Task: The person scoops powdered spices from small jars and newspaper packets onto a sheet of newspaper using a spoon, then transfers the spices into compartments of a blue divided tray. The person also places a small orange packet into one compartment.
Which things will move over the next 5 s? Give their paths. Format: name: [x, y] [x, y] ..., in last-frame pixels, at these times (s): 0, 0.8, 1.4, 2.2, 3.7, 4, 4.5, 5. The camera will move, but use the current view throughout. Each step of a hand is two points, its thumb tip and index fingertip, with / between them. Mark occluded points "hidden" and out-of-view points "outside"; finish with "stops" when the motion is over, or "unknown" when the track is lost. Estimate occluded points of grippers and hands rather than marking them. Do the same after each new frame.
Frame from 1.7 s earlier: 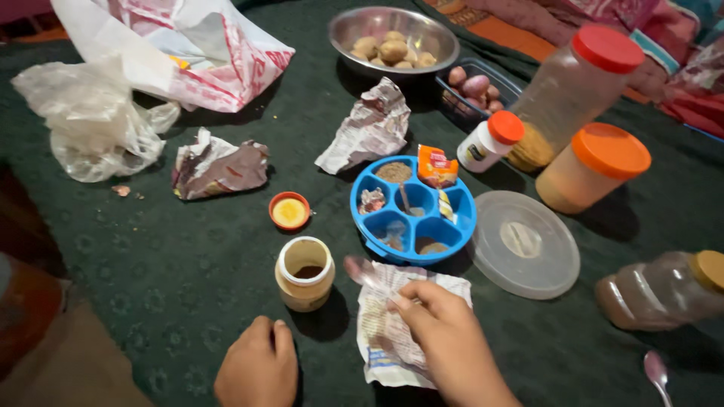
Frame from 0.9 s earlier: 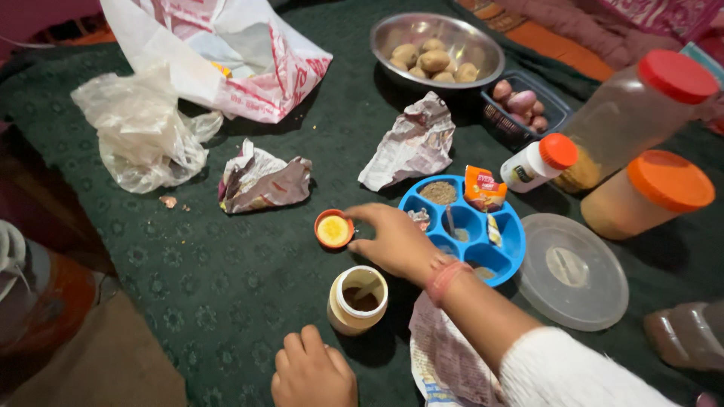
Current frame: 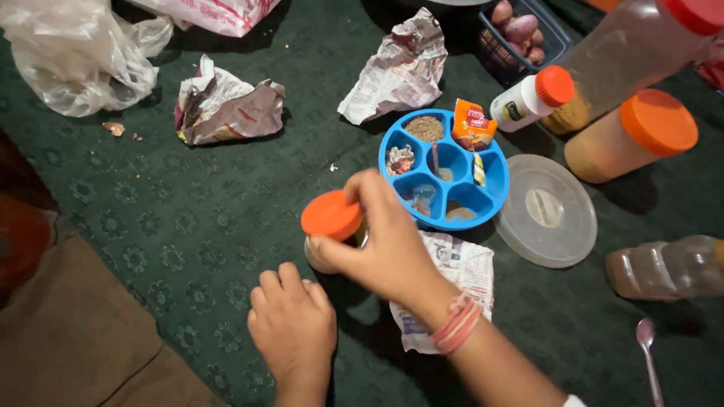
small cream plastic jar: [325, 251] [326, 238] [321, 232] [402, 198] [637, 184] [654, 202] [647, 203] [647, 203]
orange jar lid with yellow liner: [331, 215] [347, 225] [362, 213] [453, 205] [716, 169] [697, 181] [695, 190] [695, 190]
left hand: [307, 281]/[294, 284] [313, 278]/[295, 280] [278, 249]/[288, 247] [414, 165]/[414, 143] [580, 172]/[558, 161] [530, 215]/[533, 205] [536, 156]/[527, 141] [373, 98]/[372, 89]
right hand: [320, 238]/[344, 189] [312, 254]/[330, 190] [332, 231]/[359, 171] [461, 159]/[432, 187] [704, 153]/[710, 168] [677, 182]/[714, 168] [585, 159]/[566, 157] [566, 55]/[517, 56]

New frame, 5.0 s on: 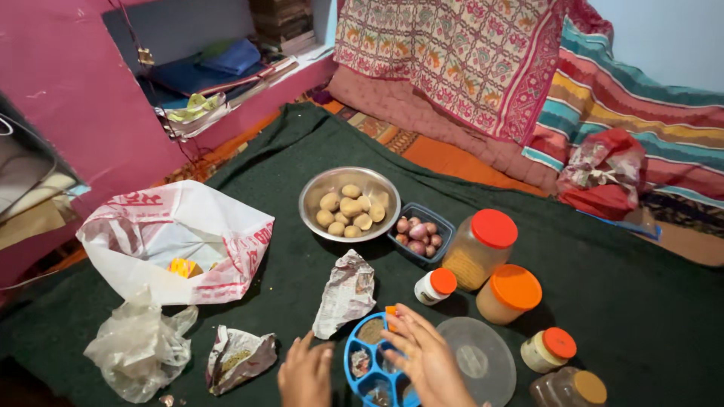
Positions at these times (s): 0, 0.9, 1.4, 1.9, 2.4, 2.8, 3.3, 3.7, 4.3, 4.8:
blue divided spice tray: [382, 362] [379, 371] [345, 383] [347, 380] [340, 372] stops
small orange spice packet: [393, 313] [393, 313] [393, 313] [393, 313] [393, 313] [393, 313] [393, 313] [378, 363] [421, 392] [414, 398]
green and white sachet: [416, 362] [416, 362] [416, 362] [416, 362] [362, 402] [385, 390] [367, 394] [375, 395] hidden hidden
left hand: [330, 352]/[329, 341] [348, 394]/[337, 374] [302, 381]/[299, 352] [295, 381]/[299, 358] [305, 377]/[308, 353] [310, 373]/[314, 351] [313, 374]/[318, 351] outside/[372, 378] outside/[364, 384] [363, 404]/[370, 383]
right hand: [418, 324]/[401, 315] [362, 384]/[375, 360] outside/[363, 394] outside outside/[366, 406] [391, 399]/[398, 396] [377, 379]/[403, 369] [377, 388]/[389, 393] [434, 405]/outside outside

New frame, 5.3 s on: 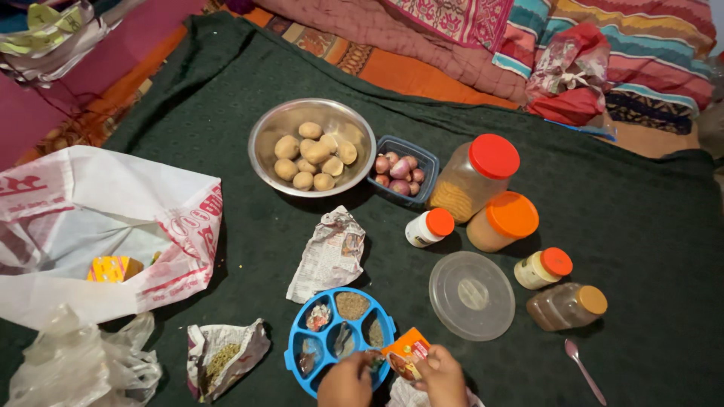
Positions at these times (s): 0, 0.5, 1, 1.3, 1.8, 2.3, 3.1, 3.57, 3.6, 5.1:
small orange spice packet: [407, 353] [367, 364] [350, 360] [355, 375] [351, 372] [367, 400] [355, 371] hidden hidden [372, 369]
green and white sachet: [373, 363] hidden hidden hidden hidden [374, 358] [375, 357] [400, 348] [399, 349] hidden
left hand: [366, 371]/[370, 354] [359, 387]/[351, 330] [344, 378]/[342, 369] [351, 373]/[353, 365] [343, 365]/[341, 357] [367, 406]/[360, 379] [352, 370]/[351, 365] [366, 365]/[369, 365] [366, 365]/[369, 364] [363, 393]/[370, 368]
right hand: [414, 356]/[417, 354] [374, 358]/[378, 339] [365, 367]/[365, 349] [361, 359]/[349, 361] [350, 368]/[350, 355] [378, 406]/[371, 391] [385, 371]/[388, 347] [413, 349]/[415, 344] [413, 350]/[414, 343] [379, 374]/[383, 369]

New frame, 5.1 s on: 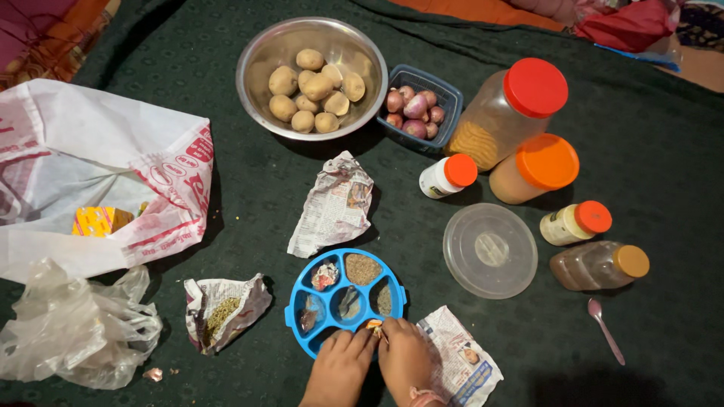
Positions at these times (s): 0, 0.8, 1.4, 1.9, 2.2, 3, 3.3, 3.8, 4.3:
blue divided spice tray: [346, 304] [344, 310] [338, 288] [328, 291] [322, 289] stops
small orange spice packet: [374, 327] [366, 335] [307, 322] stops
green and white sachet: hidden hidden [331, 324] [331, 324] [332, 327] [293, 325] stops
newspaper packet of green seeds: [224, 312] [224, 312] [224, 312] [224, 312] [224, 312] [229, 327] [235, 340] [245, 355] [282, 387]
left hand: [364, 359]/[372, 333] [363, 376]/[370, 340] [307, 345]/[311, 334] [294, 381]/[302, 325] [289, 371]/[300, 330] [214, 349]/[207, 332] [212, 358]/[214, 340] [221, 370]/[218, 340] [267, 397]/[271, 371]
right hand: [382, 337]/[386, 333] [384, 375]/[375, 341] [342, 371]/[331, 346] [353, 365]/[346, 348] [336, 357]/[336, 344] [217, 352]/[254, 325] [255, 348]/[260, 331] [282, 355]/[274, 346] [324, 370]/[308, 352]

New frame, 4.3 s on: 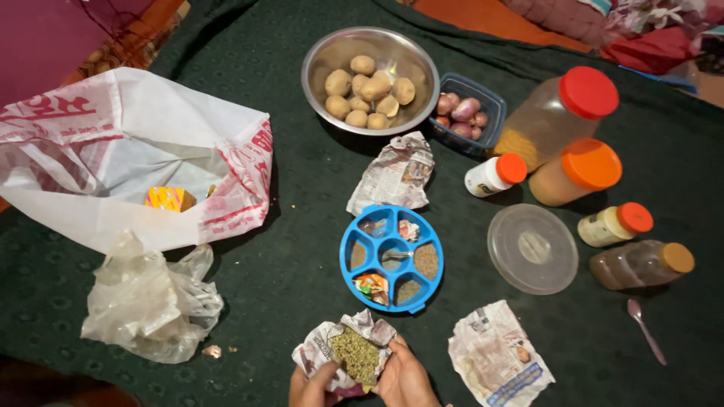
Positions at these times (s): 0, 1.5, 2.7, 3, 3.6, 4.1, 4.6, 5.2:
newspaper packet of green seeds: [348, 354] [442, 307] [458, 328] [447, 336] [455, 344] [452, 328] [478, 317] [451, 316]
left hand: [334, 363]/[333, 343] [410, 285]/[425, 283] [433, 308]/[428, 292] [435, 342]/[423, 301] [445, 356]/[441, 313] [430, 334]/[440, 302] [483, 317]/[484, 298] [547, 323]/[558, 286]
right hand: [393, 337]/[374, 321] [502, 291]/[472, 286] [497, 325]/[477, 301] [477, 321]/[460, 314] [485, 332]/[472, 321] [482, 322]/[486, 316] [534, 320]/[532, 317] [638, 343]/[646, 339]

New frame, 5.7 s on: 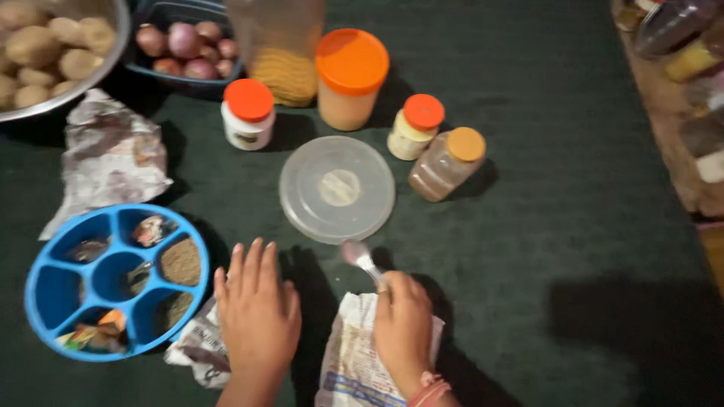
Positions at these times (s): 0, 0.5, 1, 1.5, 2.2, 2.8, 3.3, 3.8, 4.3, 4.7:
newspaper packet of green seeds: [200, 345] [242, 317] [249, 320] [250, 314] [252, 317] [241, 334] [231, 336] [232, 337] [242, 330] [241, 330]
long steel spoon: [372, 270] [265, 286] [263, 292] [261, 299] [283, 311] [163, 311] [137, 323] [147, 312] [265, 303] [282, 305]
left hand: [288, 285]/[268, 246] [195, 351]/[155, 360] [185, 353]/[193, 354] [202, 350]/[181, 350] [203, 351]/[180, 357] [207, 350]/[186, 358] [212, 347]/[191, 353] [209, 347]/[189, 356] [199, 355]/[181, 364] [196, 353]/[180, 368]
right hand: [383, 288]/[381, 284] [287, 295]/[288, 296] [286, 309]/[284, 299] [309, 301]/[310, 288] [312, 303]/[316, 295] [233, 290]/[232, 281] [223, 301]/[205, 292] [229, 295]/[203, 275] [306, 294]/[296, 277] [327, 303]/[324, 286]

